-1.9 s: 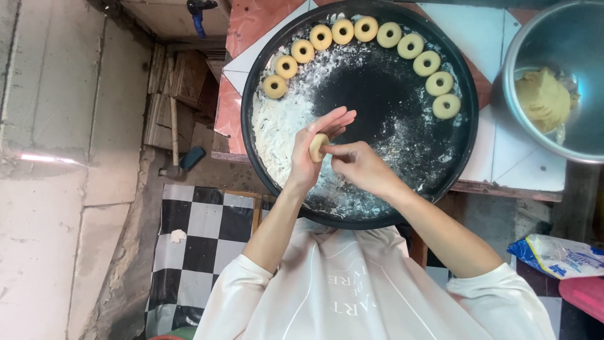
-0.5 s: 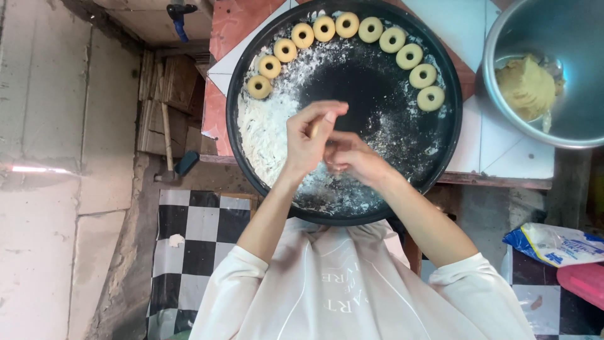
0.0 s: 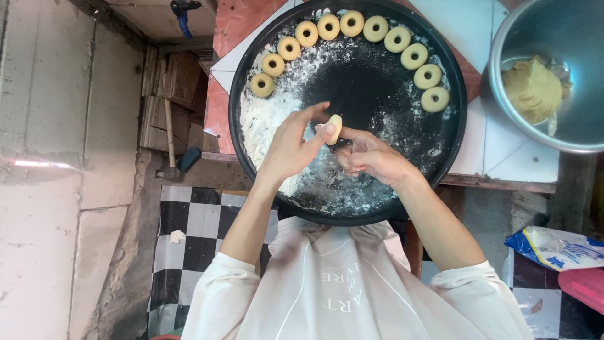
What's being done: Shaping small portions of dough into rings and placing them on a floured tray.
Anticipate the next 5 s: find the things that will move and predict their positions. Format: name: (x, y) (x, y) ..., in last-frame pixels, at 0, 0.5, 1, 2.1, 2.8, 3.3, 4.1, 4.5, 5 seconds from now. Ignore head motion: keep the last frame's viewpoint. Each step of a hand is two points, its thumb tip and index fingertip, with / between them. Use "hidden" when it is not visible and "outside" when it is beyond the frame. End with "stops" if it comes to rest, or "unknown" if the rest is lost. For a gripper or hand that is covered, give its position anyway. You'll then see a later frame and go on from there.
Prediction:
pale yellow dough ring: (333, 129) (335, 132) (335, 132) (355, 138) (374, 130) (341, 130) (328, 124) (286, 146) (239, 167)
left hand: (337, 136)/(332, 107) (342, 146)/(338, 109) (343, 152)/(338, 113) (367, 112)/(372, 111) (385, 121)/(385, 125) (350, 147)/(344, 111) (321, 125)/(326, 107) (260, 127)/(283, 128) (196, 152)/(223, 129)
right hand: (348, 167)/(319, 131) (351, 167)/(319, 131) (348, 166)/(319, 140) (350, 169)/(340, 150) (378, 139)/(365, 138) (348, 121)/(345, 159) (317, 137)/(330, 137) (349, 151)/(358, 146) (290, 182)/(286, 163)

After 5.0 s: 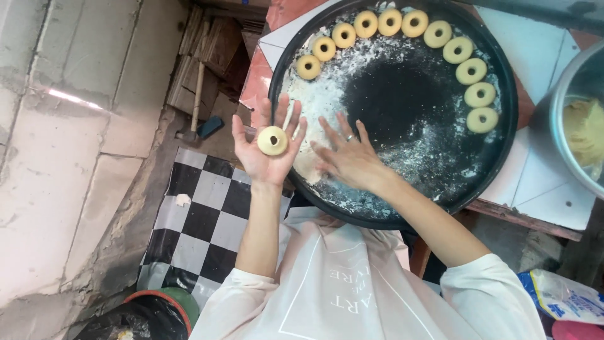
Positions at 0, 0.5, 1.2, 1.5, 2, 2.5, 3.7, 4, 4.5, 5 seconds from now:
pale yellow dough ring: (273, 141) (309, 141) (328, 145) (326, 145) (326, 148) (331, 148) (332, 147) (347, 145) (376, 142) (375, 142)
left hand: (234, 117)/(266, 99) (268, 112)/(313, 91) (287, 113)/(342, 94) (287, 116)/(338, 96) (291, 115)/(341, 95) (298, 116)/(345, 99) (330, 121)/(363, 104) (375, 139)/(386, 111) (382, 146)/(386, 121) (382, 165)/(390, 120)
right hand: (316, 168)/(316, 149) (338, 159)/(340, 128) (326, 179)/(324, 148) (323, 179)/(321, 148) (332, 176)/(330, 145) (330, 180)/(327, 148) (356, 152)/(340, 149) (376, 146)/(348, 155) (413, 137)/(371, 141) (418, 141)/(373, 147)

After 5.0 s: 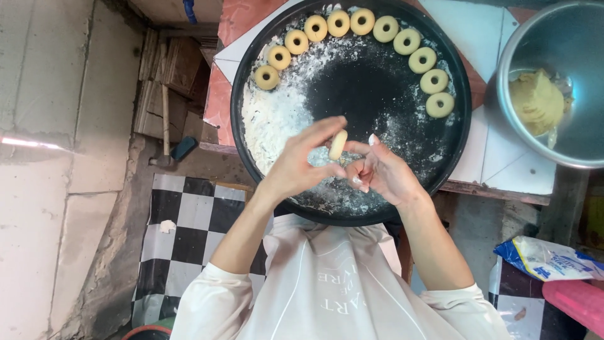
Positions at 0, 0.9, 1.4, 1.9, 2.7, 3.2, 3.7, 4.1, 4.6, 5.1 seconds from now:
left hand: (346, 168)/(347, 123) (353, 172)/(349, 127) (349, 160)/(349, 133) (341, 158)/(339, 122) (354, 177)/(347, 121) (351, 179)/(349, 124) (353, 175)/(348, 129) (349, 162)/(347, 118) (352, 172)/(355, 131) (349, 170)/(351, 124)

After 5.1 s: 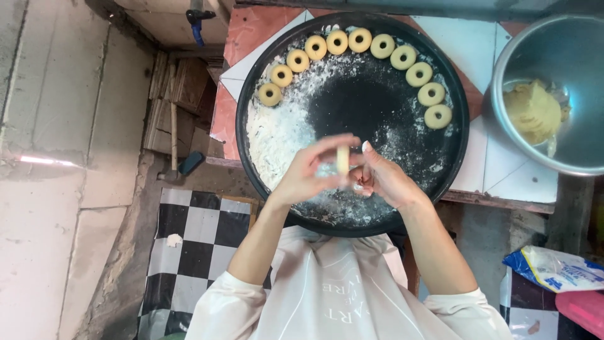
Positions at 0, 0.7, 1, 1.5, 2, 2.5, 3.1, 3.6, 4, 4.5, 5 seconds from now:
pale yellow dough ring: (343, 160) (343, 142) (325, 142) (320, 161) (322, 164) (324, 168) stops
left hand: (349, 179)/(349, 135) (340, 146)/(340, 131) (315, 143)/(320, 135) (297, 135)/(328, 126) (304, 137)/(335, 129) (312, 140)/(344, 133) (313, 140)/(344, 132) (313, 141)/(342, 134) (311, 140)/(340, 131) (314, 141)/(341, 131) (321, 143)/(350, 139)
right hand: (370, 141)/(331, 156) (335, 151)/(338, 153) (353, 160)/(336, 154) (341, 180)/(337, 171) (333, 182)/(332, 176) (333, 185)/(333, 176) (334, 185)/(328, 174) (335, 187)/(334, 171) (324, 196)/(326, 174) (334, 182)/(334, 176) (330, 185)/(330, 175)

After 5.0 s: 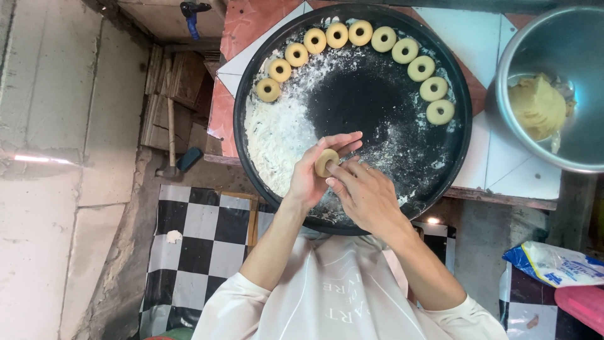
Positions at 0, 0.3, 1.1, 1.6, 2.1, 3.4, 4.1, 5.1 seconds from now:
pale yellow dough ring: (327, 162) (319, 158) (323, 161) (326, 163) (346, 155) hidden (357, 139) (362, 142)
left hand: (319, 139)/(349, 134) (303, 136)/(338, 127) (314, 147)/(344, 133) (315, 147)/(346, 134) (348, 165)/(349, 126) (556, 95)/(562, 98) (360, 142)/(363, 116) (351, 145)/(351, 145)
right hand: (329, 181)/(329, 171) (341, 183)/(326, 171) (339, 175)/(320, 177) (342, 178)/(325, 175) (392, 158)/(344, 158) (388, 166)/(369, 180) (393, 133)/(346, 140) (404, 134)/(348, 139)

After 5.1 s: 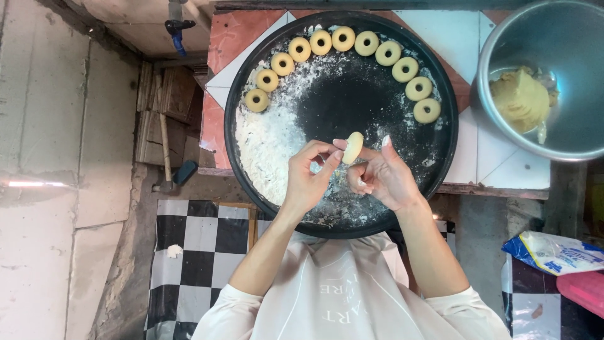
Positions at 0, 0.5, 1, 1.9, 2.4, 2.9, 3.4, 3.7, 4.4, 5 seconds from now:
pale yellow dough ring: (352, 148) (368, 164) (376, 164) (364, 173) (393, 165) (352, 157) (334, 154) (316, 158) (310, 175) (311, 177)
left hand: (341, 152)/(341, 151) (405, 135)/(414, 128) (349, 164)/(366, 162) (361, 163)/(364, 162) (509, 102)/(503, 103) (359, 178)/(355, 135) (327, 151)/(336, 138) (301, 145)/(316, 143) (289, 147)/(326, 136) (284, 149)/(323, 135)
right hand: (391, 138)/(338, 147) (406, 157)/(352, 162) (424, 156)/(361, 162) (409, 162)/(351, 177) (422, 161)/(383, 162) (390, 144)/(338, 157) (319, 163)/(328, 177) (341, 179)/(340, 163) (313, 216)/(308, 184) (314, 212)/(313, 174)

